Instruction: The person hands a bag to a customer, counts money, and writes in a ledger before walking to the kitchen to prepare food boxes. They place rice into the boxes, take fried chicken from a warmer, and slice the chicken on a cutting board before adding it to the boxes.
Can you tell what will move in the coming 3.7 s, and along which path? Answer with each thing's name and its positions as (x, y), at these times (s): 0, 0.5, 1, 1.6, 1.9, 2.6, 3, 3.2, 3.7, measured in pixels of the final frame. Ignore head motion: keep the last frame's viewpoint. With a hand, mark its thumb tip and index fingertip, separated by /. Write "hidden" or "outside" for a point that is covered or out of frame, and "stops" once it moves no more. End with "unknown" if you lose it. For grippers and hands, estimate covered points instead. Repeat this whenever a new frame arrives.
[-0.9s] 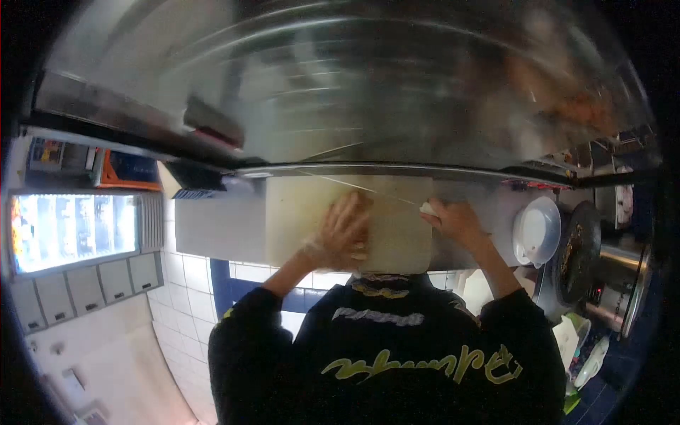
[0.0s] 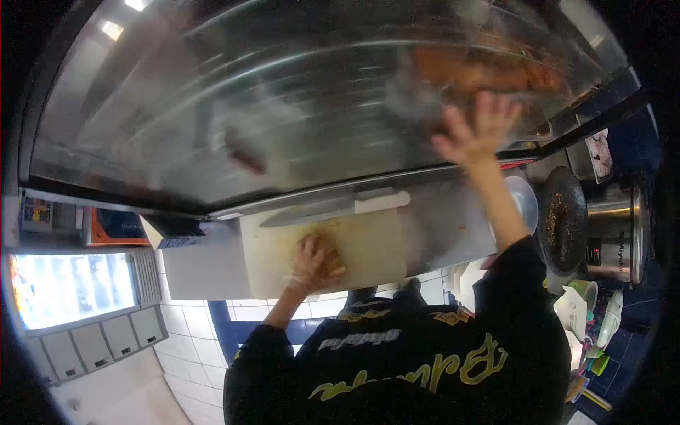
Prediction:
sliced fried chicken: (322, 258) (324, 254) (556, 330) (553, 365) (553, 365) hidden hidden hidden hidden
sliding glass warmer door: (340, 106) (480, 89) (472, 73) stops
left hand: (339, 274)/(332, 247) (340, 254)/(332, 239) (559, 341)/(571, 332) (569, 378)/(567, 369) (576, 330)/(570, 340) (355, 317)/(393, 293) (304, 297)/(333, 280) (305, 287)/(334, 275) (266, 285)/(308, 273)
right hand: (433, 139)/(440, 105) (542, 130)/(559, 111) (507, 361)/(519, 352) (531, 395)/(537, 393) (558, 345)/(561, 344) (411, 283)/(410, 280) (316, 267)/(316, 263) (313, 280)/(311, 278) (325, 240)/(318, 230)

